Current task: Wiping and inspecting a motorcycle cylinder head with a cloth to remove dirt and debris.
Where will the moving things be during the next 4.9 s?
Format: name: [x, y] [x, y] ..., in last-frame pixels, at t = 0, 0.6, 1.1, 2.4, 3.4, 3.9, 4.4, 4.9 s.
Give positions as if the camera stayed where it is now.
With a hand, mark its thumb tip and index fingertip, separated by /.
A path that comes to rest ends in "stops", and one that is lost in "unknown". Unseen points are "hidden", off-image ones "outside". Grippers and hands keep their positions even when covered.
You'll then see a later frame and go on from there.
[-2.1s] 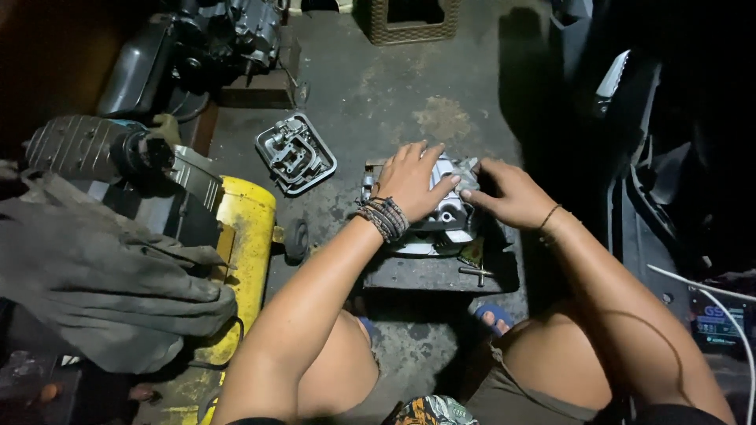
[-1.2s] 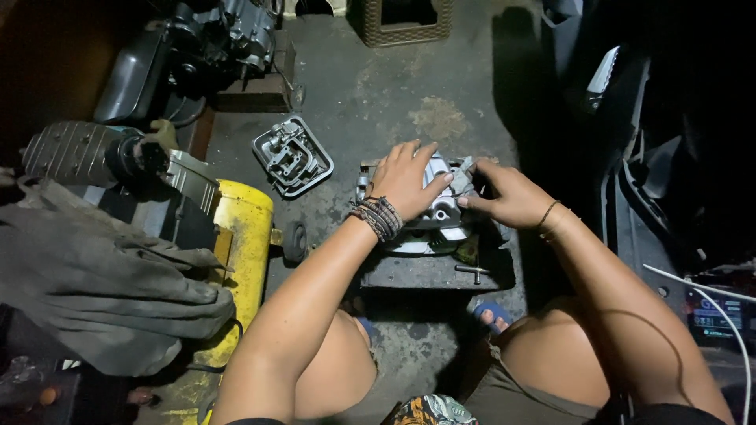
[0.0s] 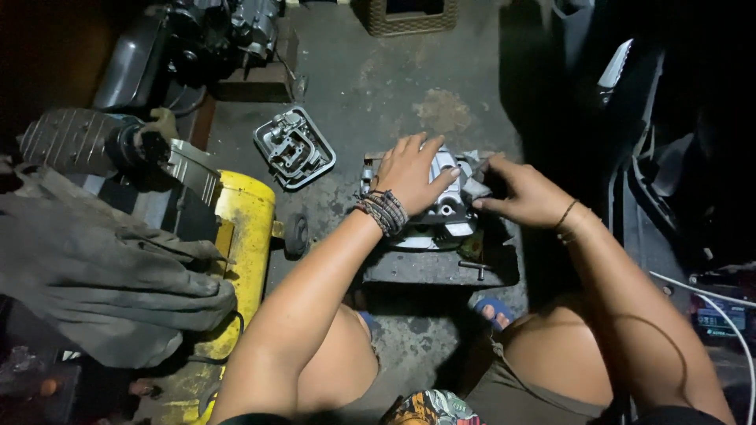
small gray wiping cloth: [475, 174] [473, 169] [474, 168] [473, 168] [452, 167] [442, 159] [453, 169] [450, 172]
left hand: [454, 169]/[439, 140] [454, 172]/[438, 141] [455, 172]/[438, 140] [455, 170]/[439, 138] [415, 151]/[403, 142] stops
right hand: [479, 206]/[485, 184] [480, 187]/[483, 185] [476, 185]/[485, 183] [477, 187]/[482, 183] [447, 204]/[440, 188] [428, 234]/[427, 175] [430, 251]/[431, 193] [438, 249]/[428, 217]

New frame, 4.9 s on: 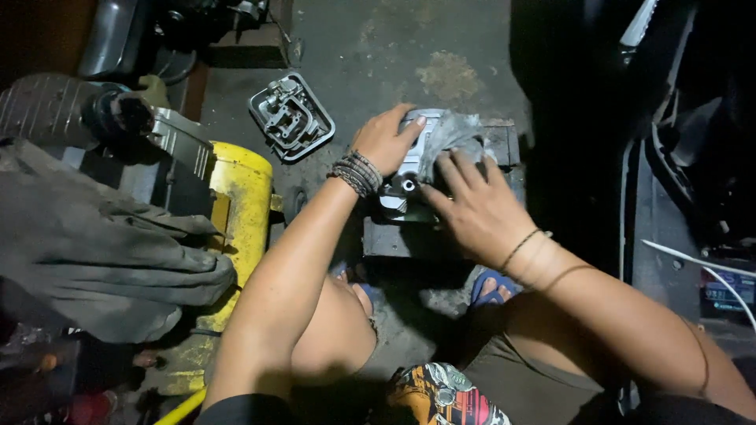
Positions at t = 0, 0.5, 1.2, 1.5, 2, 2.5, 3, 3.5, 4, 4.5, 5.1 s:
silver motorcycle cylinder head: [428, 163] [430, 164] [430, 166] [431, 164] [427, 158] [437, 136] [439, 133] [431, 144] [425, 153] [425, 155] [415, 161]
small gray wiping cloth: [455, 139] [468, 139] [481, 133] [476, 128] [483, 129] hidden hidden hidden hidden [491, 135] [489, 165]
left hand: [423, 117]/[410, 108] [426, 123]/[409, 106] [390, 222]/[353, 132] [402, 216]/[355, 130] [404, 203]/[362, 118] [414, 160]/[368, 94] [414, 131]/[366, 94] [407, 120]/[365, 119] [397, 121]/[360, 129] [381, 123]/[361, 134] [368, 148]/[366, 108]
right hand: [440, 221]/[430, 187] [466, 167]/[469, 151] [465, 222]/[481, 129] [465, 220]/[477, 131] [468, 209]/[475, 134] [477, 167]/[482, 124] [485, 146]/[489, 126] [487, 126]/[489, 151] [477, 124]/[480, 145] [494, 128]/[506, 130] [482, 171]/[480, 164]

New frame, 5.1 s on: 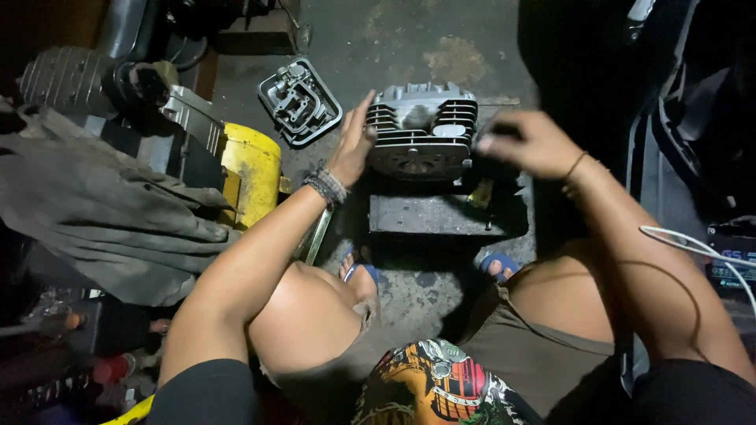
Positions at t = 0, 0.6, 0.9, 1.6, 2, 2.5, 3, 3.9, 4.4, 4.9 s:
silver motorcycle cylinder head: [421, 131] [428, 133] [430, 140] [440, 120] [437, 101] [436, 103] [440, 95] [440, 95] [438, 100] [431, 100]
small gray wiping cloth: [494, 142] [498, 135] [500, 132] hidden hidden hidden [537, 88] [520, 126] [498, 130] [435, 77]
left hand: [376, 125]/[374, 89] [407, 149]/[386, 84] [400, 119]/[386, 92] [407, 87]/[386, 128] [404, 70]/[387, 115] [403, 70]/[377, 65] [413, 57]/[405, 37] [469, 98]/[471, 44] [386, 60]/[385, 56] [389, 56]/[395, 64]
right hand: [487, 147]/[486, 141] [467, 157]/[484, 158] [469, 139]/[489, 149] [485, 100]/[478, 113] [478, 77]/[479, 91] [487, 80]/[484, 93] [545, 67]/[544, 34] [527, 136]/[506, 114] [490, 150]/[497, 92] [402, 137]/[420, 77]

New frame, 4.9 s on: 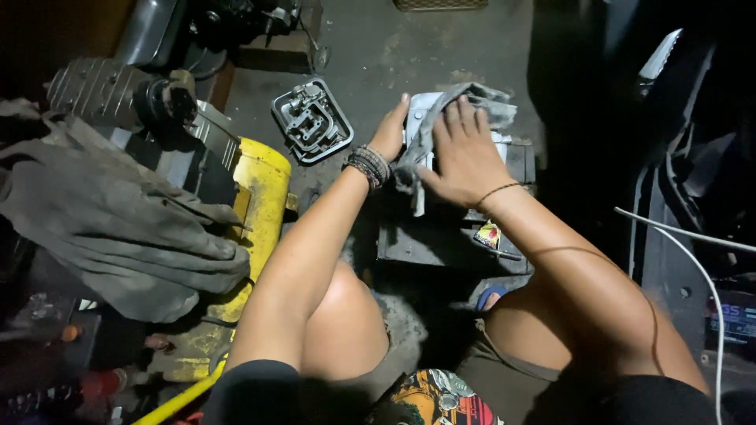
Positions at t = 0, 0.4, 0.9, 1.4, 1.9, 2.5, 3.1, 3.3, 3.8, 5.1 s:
silver motorcycle cylinder head: [446, 137] [449, 140] [448, 133] [446, 137] [445, 136] [455, 134] [453, 138] [452, 139] [467, 140] [467, 140]
small gray wiping cloth: [455, 118] [440, 122] [404, 138] [451, 120] [435, 125] [452, 142] [451, 126] [470, 136] [501, 146] [383, 156]
left hand: [409, 92]/[412, 97] [396, 88]/[397, 90] [399, 94]/[395, 80] [405, 88]/[415, 85] [391, 74]/[412, 79] [403, 94]/[398, 93] [403, 106]/[396, 106] [401, 104]/[394, 106] [391, 100]/[382, 104] [364, 103]/[357, 106]
right hand: [418, 172]/[440, 116] [409, 166]/[425, 112] [406, 138]/[405, 102] [450, 137]/[474, 94] [441, 134]/[458, 93] [501, 147]/[507, 126] [416, 186]/[410, 152] [455, 189]/[440, 164] [517, 156]/[505, 144] [376, 187]/[376, 188]

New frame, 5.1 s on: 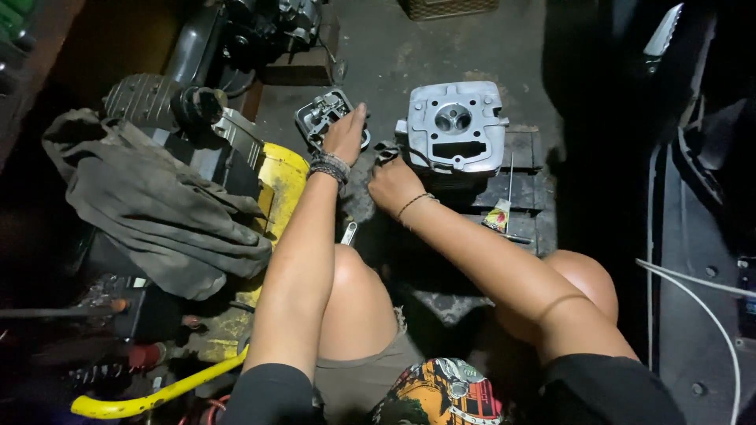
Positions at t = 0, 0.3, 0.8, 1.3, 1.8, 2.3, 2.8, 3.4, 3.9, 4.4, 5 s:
small gray wiping cloth: [386, 153] [395, 144] [437, 130] [489, 114] [519, 100] [508, 92] [497, 117] [488, 102] [510, 99] [563, 116] [559, 117]
left hand: [362, 104]/[360, 108] [363, 104]/[362, 110] [363, 107]/[360, 113] [378, 106]/[380, 116] [411, 96]/[406, 71] [460, 122]/[452, 92] [459, 122]/[451, 93] [458, 121]/[451, 93] [456, 130]/[446, 85] [472, 142]/[445, 121] [463, 129]/[436, 105]
right hand: [380, 183]/[381, 184] [381, 184]/[388, 183] [397, 152]/[393, 146] [494, 128]/[499, 99] [531, 103]/[534, 89] [522, 92]/[520, 87] [489, 107]/[499, 122] [507, 66]/[502, 58] [524, 82]/[513, 74] [579, 91]/[583, 98] [575, 94]/[580, 99]

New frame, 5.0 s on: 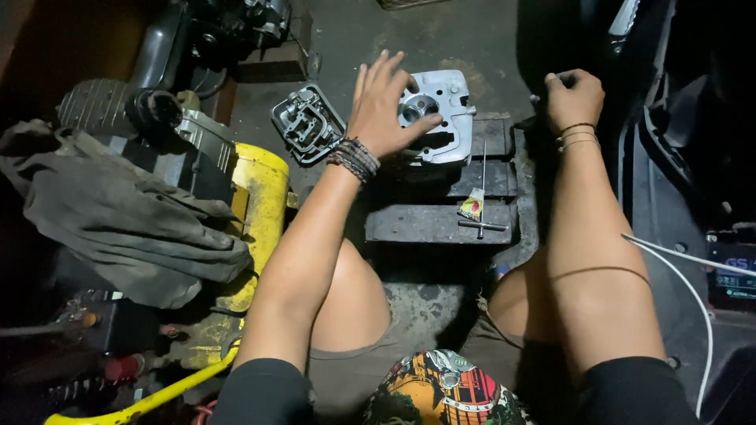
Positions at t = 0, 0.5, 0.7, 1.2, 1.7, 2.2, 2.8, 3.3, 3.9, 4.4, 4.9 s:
small gray wiping cloth: [539, 102] [535, 103] [535, 102] [529, 104] [514, 94] [459, 76] [417, 87] [455, 96] [467, 65] [450, 62] [436, 88]
left hand: [441, 119]/[413, 96] [438, 138]/[419, 111] [450, 153]/[431, 108] [417, 97]/[400, 107] [390, 84]/[385, 79] [383, 97]/[377, 82] [365, 88]/[385, 87] [362, 87]/[385, 88] [440, 110]/[438, 104] [376, 63]/[375, 51] [440, 116]/[427, 65]
right hand: [553, 78]/[558, 82] [549, 79]/[555, 83] [548, 78]/[554, 83] [543, 81]/[547, 84] [525, 65]/[528, 65] [397, 120]/[422, 78] [380, 162]/[379, 118] [455, 99]/[449, 80] [471, 61]/[476, 34] [524, 37]/[520, 24] [462, 73]/[454, 69]

